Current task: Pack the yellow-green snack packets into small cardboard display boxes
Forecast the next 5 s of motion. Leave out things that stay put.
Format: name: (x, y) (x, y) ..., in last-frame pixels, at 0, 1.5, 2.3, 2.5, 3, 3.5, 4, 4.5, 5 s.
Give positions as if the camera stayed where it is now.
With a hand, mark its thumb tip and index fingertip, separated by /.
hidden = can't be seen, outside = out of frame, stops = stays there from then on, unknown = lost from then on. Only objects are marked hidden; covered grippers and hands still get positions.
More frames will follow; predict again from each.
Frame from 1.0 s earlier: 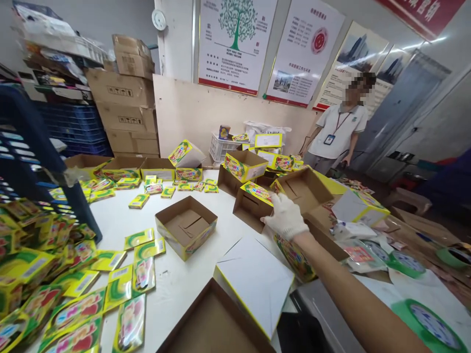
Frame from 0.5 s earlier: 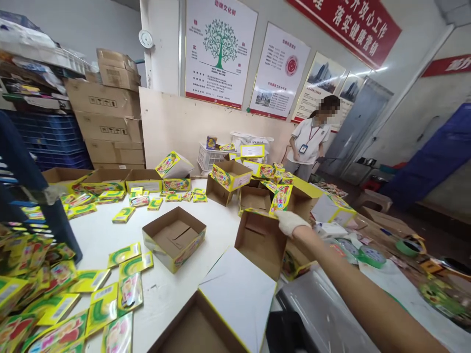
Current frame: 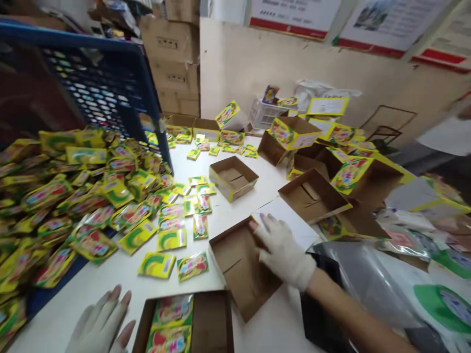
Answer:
empty cardboard display box: (247, 265) (272, 247) stops
display box with snack packets: (185, 326) outside outside outside outside outside outside outside outside
yellow-green snack packet: (157, 265) (119, 311) (90, 309) (99, 296) (80, 320) outside outside outside hidden
yellow-green snack packet: (193, 266) (193, 266) (191, 253) (146, 258) (107, 297) outside outside outside outside
right hand: (265, 240)/(256, 220) outside/(180, 344) (187, 256)/(184, 249) (149, 254)/(154, 238) (105, 305)/(107, 297) outside/(189, 328) outside outside outside

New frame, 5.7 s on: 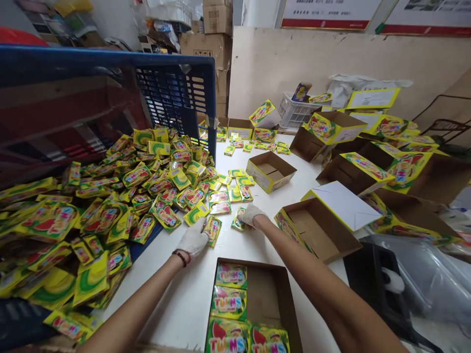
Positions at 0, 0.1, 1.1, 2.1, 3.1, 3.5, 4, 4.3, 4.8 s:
yellow-green snack packet: (212, 231) (208, 237) (240, 284) (233, 277) (229, 279) (229, 279) hidden hidden hidden
yellow-green snack packet: (239, 220) (236, 229) (261, 311) (264, 312) (264, 312) (264, 312) (264, 312) hidden hidden
yellow-green snack packet: (196, 214) (196, 214) (196, 214) (196, 214) (200, 228) (237, 237) (223, 273) (232, 290) (261, 294)
left hand: (207, 231)/(210, 224) (203, 236)/(205, 228) (243, 290)/(237, 270) (247, 306)/(232, 293) (199, 233)/(198, 230) (209, 222)/(208, 214) (220, 251)/(230, 258) (199, 264)/(208, 258) (245, 318)/(242, 312)
right hand: (238, 217)/(245, 217) (238, 220)/(248, 224) (273, 327)/(260, 306) (276, 283)/(267, 276) (254, 284)/(244, 272) (251, 243)/(241, 231) (237, 273)/(229, 270) (241, 293)/(241, 290) (280, 313)/(270, 300)

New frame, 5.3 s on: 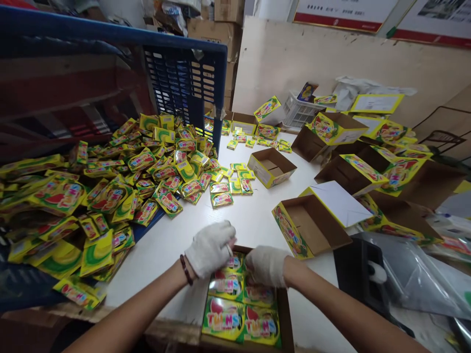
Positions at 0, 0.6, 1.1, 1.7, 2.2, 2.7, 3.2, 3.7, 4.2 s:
yellow-green snack packet: (222, 200) (217, 214) (206, 230) (201, 249) (215, 240) (229, 259) stops
yellow-green snack packet: (235, 186) (231, 185) (226, 204) (228, 217) (250, 208) (262, 211) (257, 261) stops
left hand: (232, 239)/(231, 241) (208, 220)/(213, 220) (201, 236)/(203, 226) (193, 239)/(204, 233) (212, 249)/(218, 230) (228, 269)/(232, 269) (230, 271)/(235, 268) (232, 288)/(245, 270) (215, 207)/(222, 203)
right hand: (249, 274)/(251, 271) (232, 192)/(235, 188) (246, 213)/(241, 198) (234, 223)/(229, 214) (247, 218)/(251, 210) (270, 215)/(267, 212) (269, 259)/(264, 258) (254, 285)/(251, 272) (251, 204)/(247, 202)

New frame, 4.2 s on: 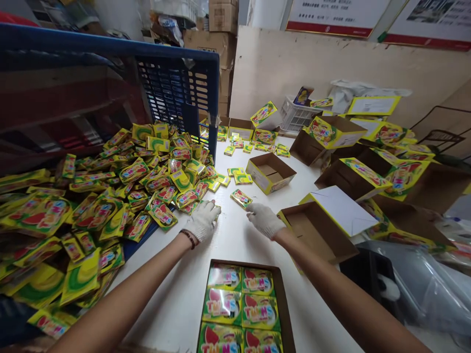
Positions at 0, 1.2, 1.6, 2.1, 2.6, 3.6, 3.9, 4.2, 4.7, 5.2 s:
yellow-green snack packet: (208, 209) hidden (225, 282) hidden hidden hidden hidden hidden hidden hidden
yellow-green snack packet: (241, 199) (261, 349) (262, 349) outside outside hidden hidden hidden hidden hidden
yellow-green snack packet: (161, 213) (161, 213) (161, 213) (159, 214) (251, 281) (257, 286) (257, 286) (257, 286) hidden hidden
yellow-green snack packet: hidden hidden hidden hidden hidden (200, 220) (216, 223) (223, 227) (267, 266) (264, 319)
yellow-green snack packet: hidden hidden hidden hidden hidden hidden (190, 210) (196, 221) (217, 263) (231, 286)
right hand: (249, 215)/(245, 214) outside (269, 341)/(264, 337) (160, 231)/(165, 216) (256, 295)/(245, 276) (198, 210)/(195, 214) (215, 219)/(218, 208) (228, 238)/(227, 224) (277, 282)/(259, 249) outside/(267, 272)

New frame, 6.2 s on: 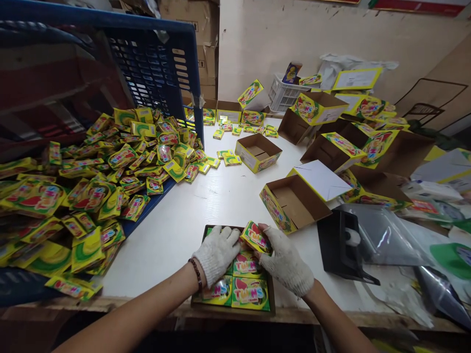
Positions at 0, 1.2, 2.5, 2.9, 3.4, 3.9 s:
yellow-green snack packet: (255, 238) (246, 245) hidden hidden hidden hidden
yellow-green snack packet: hidden hidden (163, 241) (218, 272) (214, 267) hidden
yellow-green snack packet: hidden hidden hidden hidden (108, 250) (212, 266)
left hand: (233, 251)/(237, 247) (220, 262)/(217, 258) (164, 247)/(148, 229) (173, 271)/(167, 241) (101, 254)/(101, 255) (184, 261)/(187, 251)
right hand: (261, 249)/(257, 226) (248, 256)/(241, 251) (218, 269)/(214, 249) (223, 260)/(221, 248) (221, 278)/(218, 288) (220, 261)/(220, 246)

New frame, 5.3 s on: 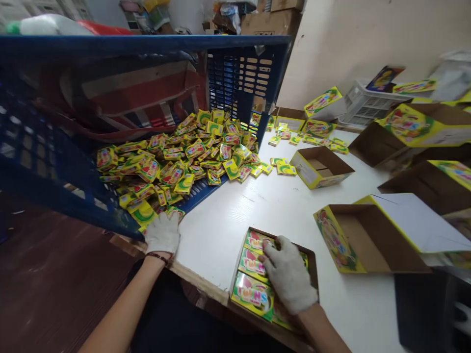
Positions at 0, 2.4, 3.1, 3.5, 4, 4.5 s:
yellow-green snack packet: hidden (163, 238) (299, 295) (289, 280) stops
yellow-green snack packet: hidden hidden hidden hidden (212, 191) (266, 247)
left hand: (174, 225)/(174, 217) (166, 247)/(159, 241) (277, 311)/(287, 311) (183, 207)/(179, 202) (206, 195)/(204, 190) (273, 248)/(273, 228)

